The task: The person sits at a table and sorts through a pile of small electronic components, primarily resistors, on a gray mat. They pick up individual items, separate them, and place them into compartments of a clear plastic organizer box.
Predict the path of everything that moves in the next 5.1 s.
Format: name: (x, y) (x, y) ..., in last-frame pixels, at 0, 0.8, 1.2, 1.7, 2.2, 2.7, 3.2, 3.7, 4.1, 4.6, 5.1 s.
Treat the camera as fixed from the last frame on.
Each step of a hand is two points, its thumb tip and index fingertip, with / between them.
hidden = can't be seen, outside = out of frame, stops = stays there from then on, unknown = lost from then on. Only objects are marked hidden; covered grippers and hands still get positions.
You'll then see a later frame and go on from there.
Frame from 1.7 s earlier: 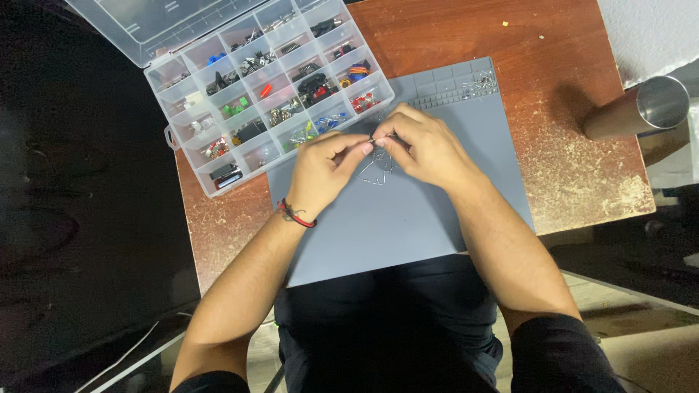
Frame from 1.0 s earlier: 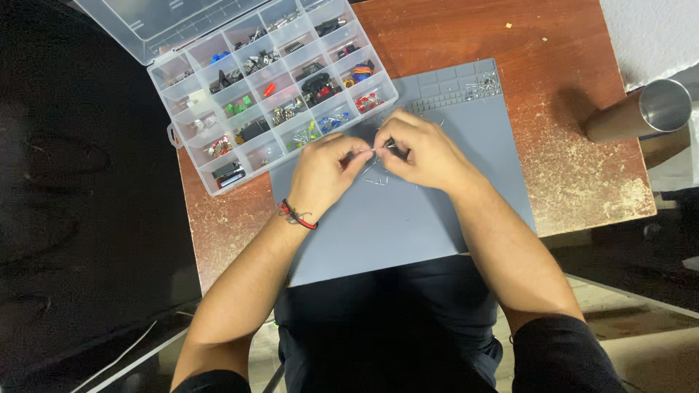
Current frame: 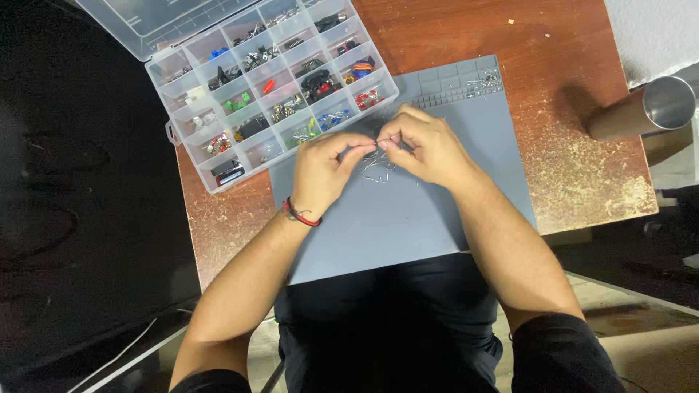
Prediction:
small bunch of resistors: (376, 143) (371, 138) (356, 121) (357, 127) (370, 136) (368, 137) (372, 140) (359, 125) (364, 130) (364, 134) (367, 135)
left hand: (372, 145)/(376, 142) (371, 143)/(367, 133) (348, 127)/(355, 118) (351, 131)/(354, 127) (361, 140)/(367, 139) (366, 139)/(369, 129) (365, 142)/(371, 140) (352, 132)/(353, 127) (359, 136)/(364, 131) stops
right hand: (380, 142)/(382, 142) (376, 137)/(377, 137) (370, 145)/(373, 131) (370, 156)/(374, 155) (378, 135)/(374, 127) (371, 138)/(374, 135) (371, 141)/(377, 140) (368, 156)/(372, 152) (364, 151)/(371, 149) (374, 140)/(375, 134) (373, 138)/(373, 133)

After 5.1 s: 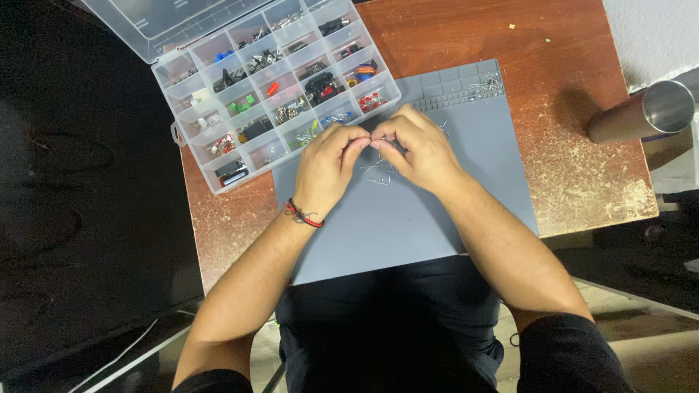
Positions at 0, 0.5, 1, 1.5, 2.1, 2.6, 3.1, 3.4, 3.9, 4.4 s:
small bunch of resistors: (370, 138) (371, 139) (374, 139) (371, 140) (372, 141) (359, 125) (364, 128) (376, 140) stops
left hand: (367, 138)/(368, 138) (367, 141)/(365, 140) (368, 145)/(371, 142) (363, 143)/(365, 140) (367, 145)/(369, 140) (349, 128)/(353, 121) (358, 133)/(360, 126) (368, 142)/(376, 140) stops
right hand: (375, 140)/(376, 135) (377, 143)/(377, 139) (378, 140)/(380, 137) (376, 141)/(377, 138) (375, 140)/(378, 139) (375, 176)/(380, 168) (369, 170)/(379, 168) (383, 146)/(388, 142) (380, 145)/(382, 140) (379, 142)/(381, 143)

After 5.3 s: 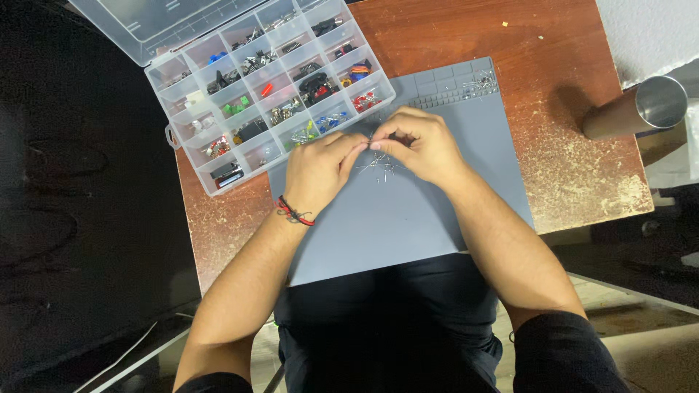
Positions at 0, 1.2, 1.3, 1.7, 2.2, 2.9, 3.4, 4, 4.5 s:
small bunch of resistors: (369, 142) (362, 129) (364, 131) (366, 137) (363, 136) (361, 130) (368, 138) stops
left hand: (362, 147)/(367, 143) (354, 138)/(356, 136) (355, 139)/(359, 138) (360, 143)/(364, 141) (357, 139)/(354, 138) (354, 137)/(355, 135) (363, 143)/(369, 142) stops
right hand: (373, 145)/(375, 141) (368, 159)/(379, 157) (368, 159)/(379, 156) (374, 140)/(373, 137) (372, 142)/(373, 133) (378, 135)/(380, 117) (372, 137)/(373, 136) (371, 138)/(373, 139) (371, 142)/(369, 135)

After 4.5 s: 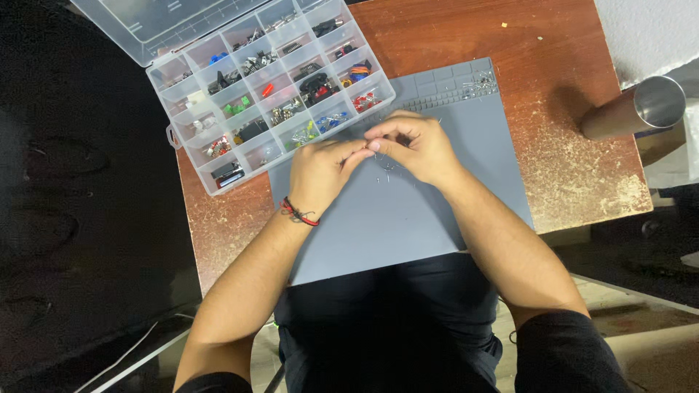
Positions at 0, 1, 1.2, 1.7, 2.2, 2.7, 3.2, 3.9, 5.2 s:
small metal component: hidden hidden hidden hidden (385, 172) (384, 174) (370, 159) (291, 98) hidden
left hand: (368, 152)/(369, 147) (317, 88)/(319, 95) (291, 33)/(295, 39) (321, 28)/(319, 39) (375, 179)/(376, 180) (374, 177)/(371, 183) (366, 162)/(357, 159) (287, 105)/(289, 101) (368, 142)/(369, 139)
right hand: (371, 144)/(369, 136) (395, 112)/(395, 105) (400, 107)/(400, 108) (404, 103)/(402, 108) (396, 117)/(395, 115) (397, 115)/(397, 115) (399, 112)/(396, 114) (400, 111)/(397, 112) (380, 145)/(378, 141)

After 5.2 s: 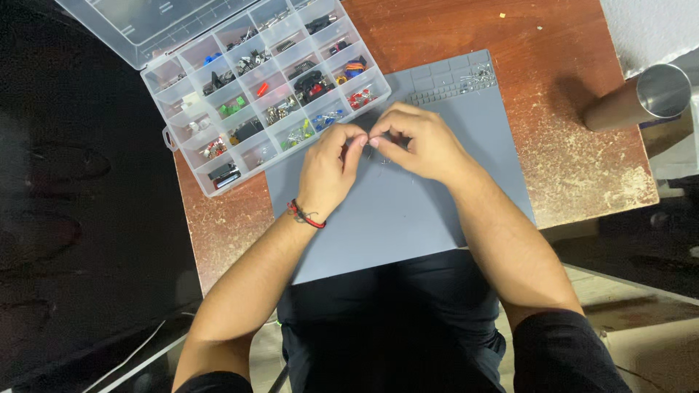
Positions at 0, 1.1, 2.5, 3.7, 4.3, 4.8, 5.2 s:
right hand: (375, 142)/(373, 138) (369, 141)/(371, 135) (375, 129)/(374, 130) (384, 126)/(379, 125) (373, 130)/(378, 129) (372, 130)/(374, 131) (370, 132)/(372, 129)

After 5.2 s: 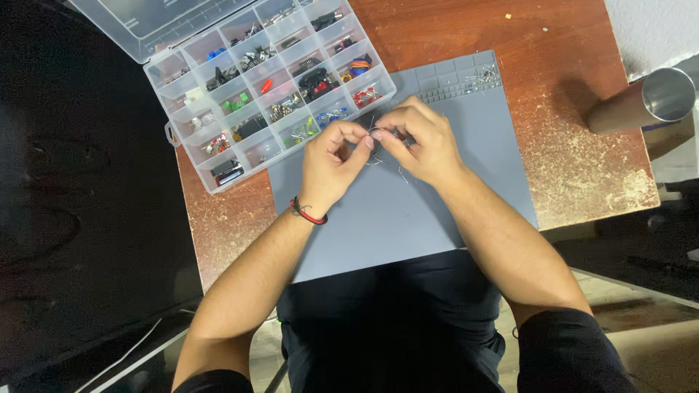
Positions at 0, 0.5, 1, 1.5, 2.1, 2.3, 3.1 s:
left hand: (369, 140)/(367, 135) (374, 141)/(373, 131) (362, 131)/(368, 128) stops
right hand: (377, 131)/(378, 127) (383, 127)/(384, 126) (381, 126)/(382, 126) (386, 120)/(388, 112) (384, 130)/(385, 126) (377, 134)/(380, 124) (368, 133)/(381, 115)

